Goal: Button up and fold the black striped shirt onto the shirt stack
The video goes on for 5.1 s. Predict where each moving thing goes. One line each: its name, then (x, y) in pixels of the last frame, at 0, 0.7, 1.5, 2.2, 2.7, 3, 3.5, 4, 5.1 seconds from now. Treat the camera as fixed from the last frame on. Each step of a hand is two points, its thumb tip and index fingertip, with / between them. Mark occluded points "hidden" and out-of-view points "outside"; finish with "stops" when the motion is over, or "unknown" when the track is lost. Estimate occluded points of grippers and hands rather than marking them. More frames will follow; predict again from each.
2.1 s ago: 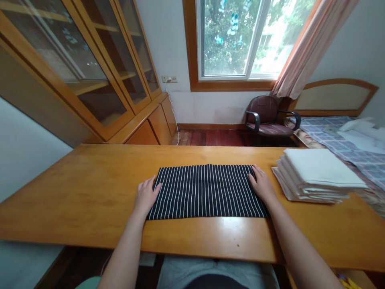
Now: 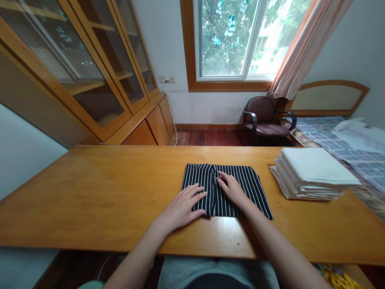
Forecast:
black striped shirt: (224, 191) (224, 189) (224, 189) (216, 190) (207, 189) (202, 189) (197, 189) (198, 189) (217, 185)
left hand: (203, 209)/(207, 193) (207, 214)/(214, 200) (197, 203)/(201, 193) (183, 189)/(173, 176) (169, 187)/(165, 179) (162, 187)/(158, 180) (158, 192)/(154, 188) (165, 184)/(157, 166) (235, 208)/(248, 195)
right hand: (219, 180)/(217, 171) (212, 168)/(214, 160) (227, 178)/(223, 171) (239, 184)/(234, 177) (240, 184)/(235, 177) (239, 186)/(234, 179) (235, 190)/(231, 181) (233, 194)/(229, 184) unknown

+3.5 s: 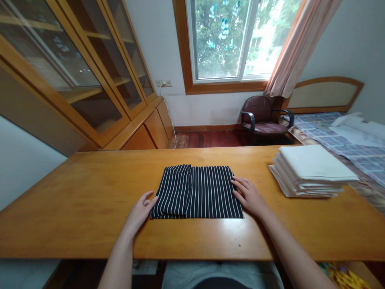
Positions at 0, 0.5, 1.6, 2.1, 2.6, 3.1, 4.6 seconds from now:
black striped shirt: (197, 192) (198, 192) (216, 187) (220, 191) (224, 191) (221, 190) (227, 188)
left hand: (157, 197)/(154, 192) (164, 188)/(155, 171) (235, 210)/(246, 196) (215, 217)/(222, 198) (205, 212)/(209, 191) (198, 205)/(202, 188) (208, 208)/(220, 197)

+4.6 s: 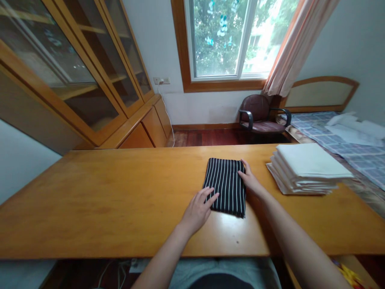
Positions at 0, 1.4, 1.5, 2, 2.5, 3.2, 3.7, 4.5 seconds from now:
black striped shirt: (226, 186) (225, 186) (226, 187) (223, 188) (219, 194) stops
left hand: (206, 206)/(219, 195) (225, 214)/(228, 210) (218, 198)/(223, 195) (212, 199)/(216, 186) (206, 214)/(208, 197) (216, 186)/(216, 174) (205, 179)/(203, 169) (218, 195)/(215, 180)
right hand: (239, 171)/(241, 158) (237, 168)/(237, 161) (234, 173)/(235, 164) (226, 185)/(227, 173) (216, 179)/(216, 169) (221, 190)/(222, 177) (233, 188)/(234, 176) (225, 172)/(225, 164)

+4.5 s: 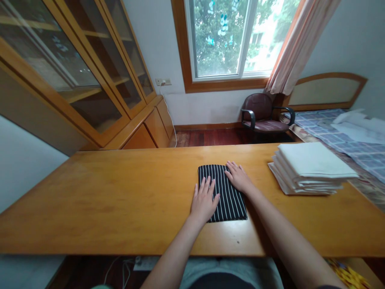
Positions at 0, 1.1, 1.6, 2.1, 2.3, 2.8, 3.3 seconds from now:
black striped shirt: (221, 193) (221, 193) (220, 193) (216, 201) (215, 198) stops
left hand: (218, 194)/(216, 180) (210, 180)/(205, 170) (201, 184)/(195, 175) (206, 191)/(192, 173) (207, 192)/(192, 172) (204, 191)/(190, 171) (204, 188)/(193, 168)
right hand: (226, 172)/(226, 164) (230, 192)/(232, 179) unknown

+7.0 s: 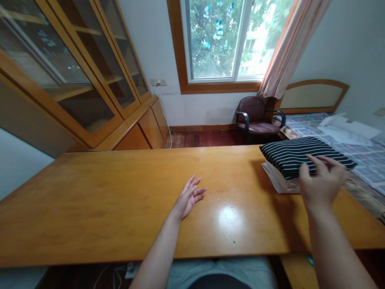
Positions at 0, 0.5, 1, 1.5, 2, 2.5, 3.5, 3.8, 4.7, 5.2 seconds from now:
left hand: (196, 186)/(195, 176) (196, 187)/(197, 178) (195, 206)/(197, 187) (203, 207)/(203, 185) (202, 206)/(202, 185) unknown
right hand: (303, 164)/(308, 155) (283, 172)/(287, 160) (229, 199)/(222, 183) (204, 207)/(202, 185) stops

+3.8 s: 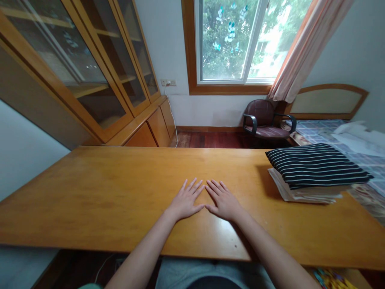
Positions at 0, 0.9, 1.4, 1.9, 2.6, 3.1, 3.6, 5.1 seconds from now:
black striped shirt: (316, 165) (316, 165) (316, 165) (316, 165) (316, 165) (316, 165) (316, 165) (212, 196)
right hand: (207, 206)/(205, 186) (207, 206)/(205, 186) (207, 206)/(206, 186) (214, 197)/(209, 189) (214, 196)/(209, 189) (218, 193)/(213, 188) (285, 174)/(293, 159) (229, 179)/(230, 172)

